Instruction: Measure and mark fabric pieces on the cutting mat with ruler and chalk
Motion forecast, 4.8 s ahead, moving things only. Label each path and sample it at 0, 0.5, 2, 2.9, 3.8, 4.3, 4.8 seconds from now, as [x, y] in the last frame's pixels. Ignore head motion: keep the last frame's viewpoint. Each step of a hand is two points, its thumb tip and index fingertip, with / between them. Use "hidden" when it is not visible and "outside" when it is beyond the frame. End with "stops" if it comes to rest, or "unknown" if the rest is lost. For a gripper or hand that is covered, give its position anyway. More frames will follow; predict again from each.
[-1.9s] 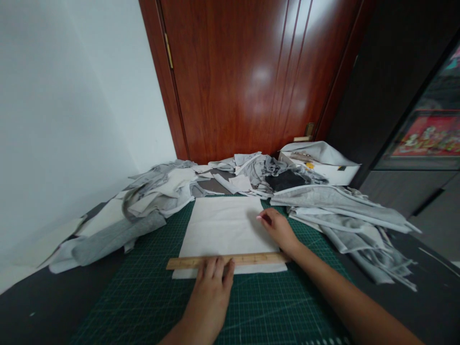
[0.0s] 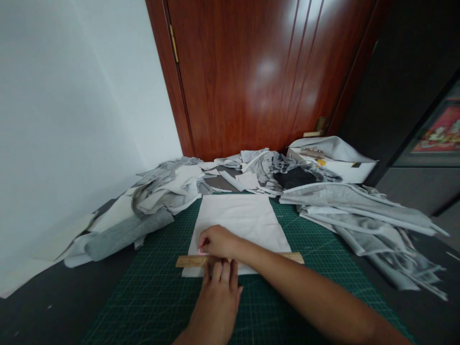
wooden ruler: [240, 260] [235, 259] [237, 258] [239, 283] [248, 310] [216, 233] [214, 227]
square white fabric piece: [239, 230] [239, 230] [239, 230] [245, 239] [249, 253] [256, 247] [256, 247]
pink tailor's chalk: [202, 251] [237, 250] [285, 216] [283, 218] [282, 218] stops
left hand: [236, 282]/[236, 262] [233, 279]/[235, 260] [231, 278]/[234, 260] [225, 289]/[238, 273] [217, 318]/[229, 314] [214, 237]/[214, 236] [216, 222]/[218, 215]
right hand: [201, 253]/[199, 253] [239, 251]/[235, 254] [286, 214]/[286, 216] [285, 217]/[285, 219] [284, 217]/[284, 219] [284, 218]/[281, 220] [282, 222]/[276, 218]

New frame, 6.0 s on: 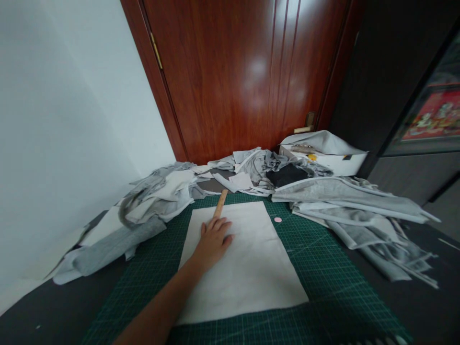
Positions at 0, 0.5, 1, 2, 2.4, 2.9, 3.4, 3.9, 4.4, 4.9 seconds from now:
wooden ruler: [214, 222] [215, 222] [214, 221] [220, 218] [219, 220] [204, 220] [206, 228] [190, 229] [192, 227] [237, 260]
square white fabric piece: [236, 253] [236, 253] [236, 253] [236, 253] [242, 243] [241, 244] [241, 244] [222, 255] [219, 251] [219, 251]
left hand: [230, 236]/[233, 225] [230, 236]/[232, 225] [230, 236]/[233, 226] [226, 224]/[231, 213] [219, 224]/[223, 215] [203, 228]/[207, 219] [193, 237]/[192, 229] [182, 236]/[182, 229] [191, 231]/[190, 231] [239, 260]/[233, 260]

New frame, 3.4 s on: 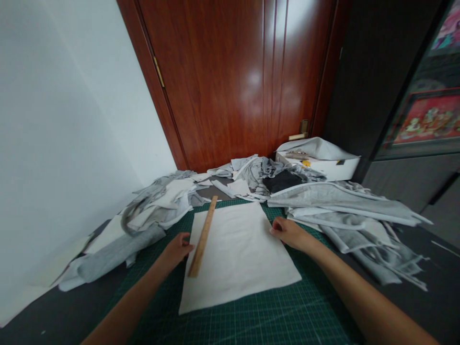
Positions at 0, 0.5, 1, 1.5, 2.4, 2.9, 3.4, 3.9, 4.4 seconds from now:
wooden ruler: [204, 235] [189, 236] [191, 234] [232, 266] [244, 270] [244, 271] [250, 273] [254, 274] [254, 273]
square white fabric piece: [234, 249] [216, 260] [213, 257] stops
pink tailor's chalk: [272, 230] [265, 234] [264, 227] stops
left hand: [192, 244]/[190, 236] [180, 243]/[181, 236] [190, 238]/[188, 238] [234, 266]/[229, 266] [247, 277]/[241, 270] [232, 265]/[246, 259] [240, 274]/[254, 259] [243, 278]/[259, 259] [249, 276]/[259, 258]
right hand: [272, 230]/[274, 232] [261, 235]/[266, 236] [260, 228]/[265, 230] stops

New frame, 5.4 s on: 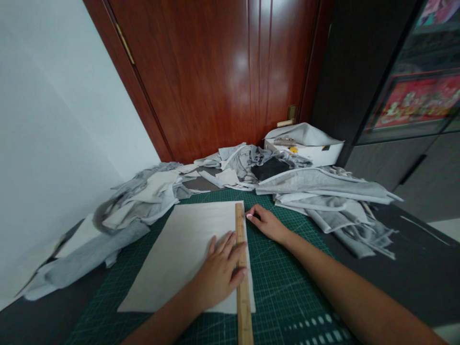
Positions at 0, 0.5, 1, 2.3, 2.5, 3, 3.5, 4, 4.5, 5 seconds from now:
pink tailor's chalk: [249, 216] [250, 216] [250, 211] [245, 202] [245, 203] [246, 222] [250, 264] [258, 261] [252, 235] hidden
left hand: [244, 270]/[247, 247] [246, 268]/[247, 243] [245, 267]/[248, 244] [241, 257]/[244, 237] [241, 256]/[244, 237] [241, 256]/[244, 236] [240, 256]/[243, 236] [241, 256]/[244, 235] [241, 256]/[245, 236] [239, 259]/[247, 253]
right hand: [248, 216]/[250, 218] [248, 216]/[250, 218] [249, 211]/[251, 214] [246, 203]/[244, 205] [246, 204]/[244, 206] [249, 221]/[246, 223] [251, 259]/[249, 262] [258, 263]/[255, 260] [251, 229]/[248, 223] [248, 227]/[247, 215]

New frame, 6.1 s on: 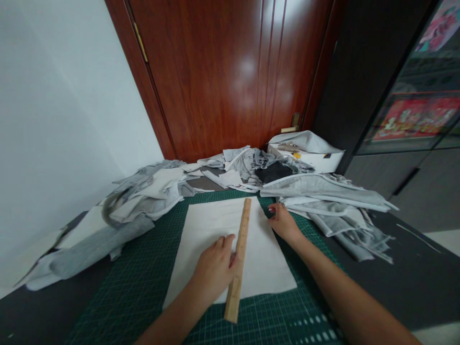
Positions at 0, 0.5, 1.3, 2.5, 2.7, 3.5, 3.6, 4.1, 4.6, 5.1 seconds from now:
wooden ruler: [240, 252] [253, 251] [253, 249] [194, 235] [185, 238] [191, 257] stops
square white fabric piece: [226, 244] [240, 245] stops
pink tailor's chalk: hidden hidden hidden [254, 205] [238, 207] [233, 215] stops
left hand: [232, 254]/[236, 240] [232, 250]/[234, 243] [259, 240]/[259, 228] [197, 227]/[196, 219] [190, 226]/[188, 225] [192, 243]/[190, 234] [192, 243]/[190, 235] [190, 246]/[191, 239] stops
right hand: [273, 219]/[268, 209] [278, 216]/[275, 205] [264, 216]/[257, 208] [251, 222]/[251, 206] [238, 226]/[237, 208] [234, 231]/[232, 215] stops

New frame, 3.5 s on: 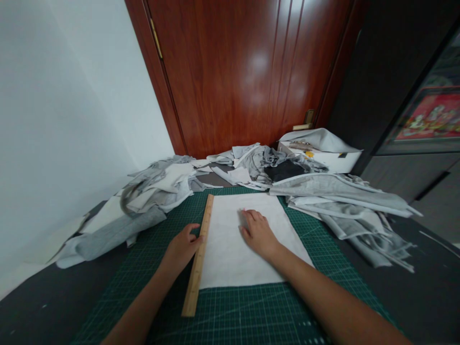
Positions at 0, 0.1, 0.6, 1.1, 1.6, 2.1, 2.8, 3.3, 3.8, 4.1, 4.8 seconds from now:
pink tailor's chalk: [241, 211] [242, 211] [241, 211] [243, 210] [243, 210] [243, 210] [241, 210] [228, 210] [216, 198] [214, 199] [213, 205]
left hand: [202, 236]/[199, 227] [202, 236]/[199, 227] [200, 238]/[200, 231] [199, 238]/[198, 231] [198, 239]/[197, 231] [197, 240]/[197, 232] [202, 221]/[208, 211] [202, 222]/[211, 212] [206, 221]/[211, 212] stops
right hand: [243, 227]/[241, 211] [243, 227]/[241, 211] [243, 227]/[241, 212] [243, 227]/[241, 211] [243, 227]/[242, 212] [242, 227]/[242, 211] [242, 226]/[241, 211] [228, 211]/[225, 210] [217, 197]/[215, 197] [215, 199]/[214, 198] [213, 207]/[213, 208]

